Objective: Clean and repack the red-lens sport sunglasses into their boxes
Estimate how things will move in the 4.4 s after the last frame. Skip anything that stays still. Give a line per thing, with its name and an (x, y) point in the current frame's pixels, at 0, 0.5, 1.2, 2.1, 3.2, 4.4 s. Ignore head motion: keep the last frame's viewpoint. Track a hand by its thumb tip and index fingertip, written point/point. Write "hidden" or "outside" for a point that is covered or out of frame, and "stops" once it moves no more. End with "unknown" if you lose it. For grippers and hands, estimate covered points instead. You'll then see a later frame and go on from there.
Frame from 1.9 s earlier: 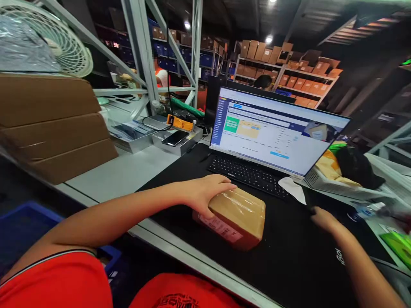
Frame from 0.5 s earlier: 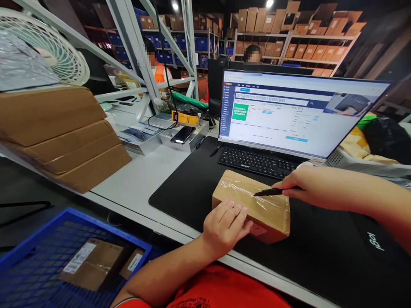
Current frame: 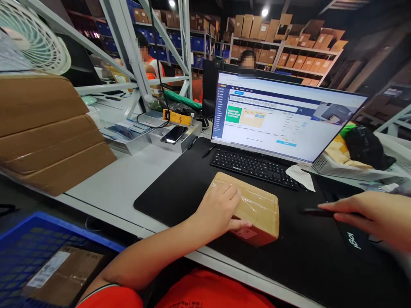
black utility knife: (317, 211) (244, 174) (244, 177) (248, 175) (249, 173) (303, 195)
left hand: (252, 225)/(240, 196) (253, 234)/(248, 199) (254, 235)/(244, 204) (257, 238)/(244, 212) (271, 241)/(246, 214) (283, 268)/(253, 233)
right hand: (332, 209)/(331, 194) (243, 189)/(240, 172) (244, 184)/(245, 175) (246, 182)/(248, 175) (246, 182)/(248, 179) (319, 207)/(306, 198)

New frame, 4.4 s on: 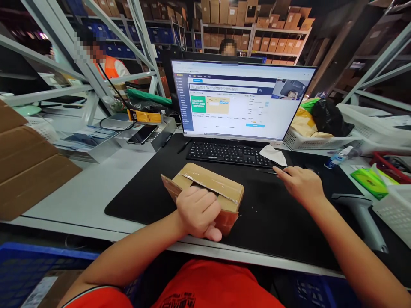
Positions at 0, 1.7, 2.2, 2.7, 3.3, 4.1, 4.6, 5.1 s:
brown cardboard shipping box: (207, 195) hidden (176, 186) (182, 183) (175, 186) (166, 184) (175, 186) (183, 188)
black utility knife: (268, 171) (245, 187) (162, 224) (202, 195) (296, 164) (291, 168) stops
silver box sleeve with sunglasses print: hidden (167, 177) (167, 177) (167, 177) (167, 177) (167, 177) (167, 177) (182, 183)
right hand: (282, 179)/(272, 173) (243, 197)/(239, 178) (193, 229)/(161, 224) (225, 208)/(203, 194) (298, 171)/(299, 170) (175, 196)/(166, 189) (188, 201)/(194, 191) (204, 213)/(198, 179)

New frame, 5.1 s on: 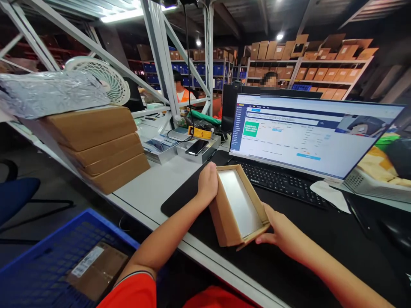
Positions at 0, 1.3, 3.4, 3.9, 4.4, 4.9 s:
brown cardboard shipping box: (236, 207) (259, 210) (198, 191) (171, 180) (146, 170) (146, 170)
silver box sleeve with sunglasses print: (239, 202) hidden (242, 233) (261, 225) (258, 222) (259, 216)
left hand: (211, 163)/(216, 173) (269, 220)/(295, 175) (194, 221)/(164, 198) unknown
right hand: (254, 240)/(250, 201) (287, 250)/(278, 210) (193, 203)/(185, 196) (279, 228)/(270, 195) (281, 252)/(288, 203) (295, 245)/(299, 210)

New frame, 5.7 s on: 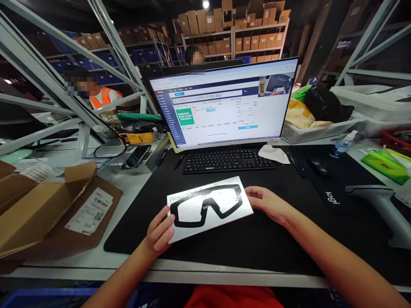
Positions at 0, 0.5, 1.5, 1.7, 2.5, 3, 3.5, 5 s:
silver box sleeve with sunglasses print: (209, 208) (215, 209) (201, 201) (189, 204) (136, 199) (147, 206) (153, 204) (147, 198)
silver inner box tray: hidden hidden (248, 185) (243, 188) (242, 188) (243, 181) (233, 225) (215, 236)
right hand: (244, 200)/(239, 196) (244, 190)/(244, 201) (256, 181)/(263, 186) (256, 180)/(263, 187) (251, 200)/(254, 174) (252, 197)/(259, 173) (267, 228)/(260, 240) (242, 187)/(237, 173)

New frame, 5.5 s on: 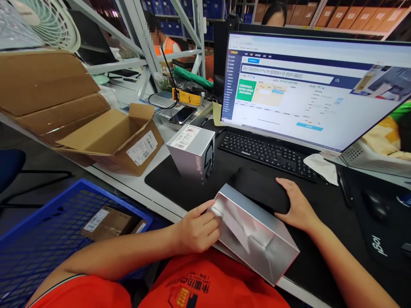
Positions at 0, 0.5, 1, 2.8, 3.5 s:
silver inner box tray: (254, 233) (256, 219) (255, 203) (310, 173) (310, 173)
black zippered sunglasses case: (262, 189) (285, 176) (283, 175) (307, 198) (266, 175)
left hand: (219, 227)/(215, 234) (225, 217)/(222, 225) (226, 214)/(240, 212) (234, 215)/(219, 181) (265, 205)/(255, 159)
right hand: (277, 207)/(276, 179) (288, 190)/(306, 171) (287, 190)/(303, 172) (343, 207)/(327, 181) (276, 206)/(275, 201)

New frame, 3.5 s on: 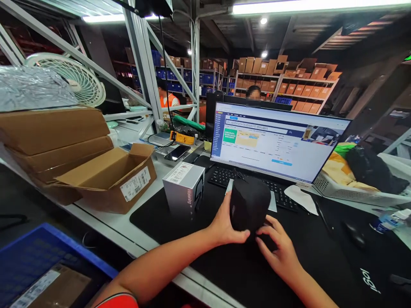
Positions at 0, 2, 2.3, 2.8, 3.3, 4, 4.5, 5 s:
black zippered sunglasses case: (250, 205) (234, 204) (235, 203) (246, 221) (244, 246) (245, 243) (250, 240) (250, 240)
grey cloth sunglasses pouch: hidden (231, 188) (236, 190) (245, 219) (244, 227) (257, 216) (312, 198) (253, 215)
left hand: (250, 234)/(239, 190) (224, 195)/(233, 196) (230, 207)/(230, 192) (252, 255)/(255, 221) (244, 262)/(243, 245) (247, 268)/(242, 255) (250, 292)/(254, 273) (247, 225)/(250, 201)
right hand: (263, 237)/(260, 231) (236, 242)/(231, 250) (261, 234)/(246, 218) (249, 235)/(254, 213) (259, 220)/(254, 221) (271, 208)/(266, 209) (326, 198)/(322, 196) (268, 233)/(258, 228)

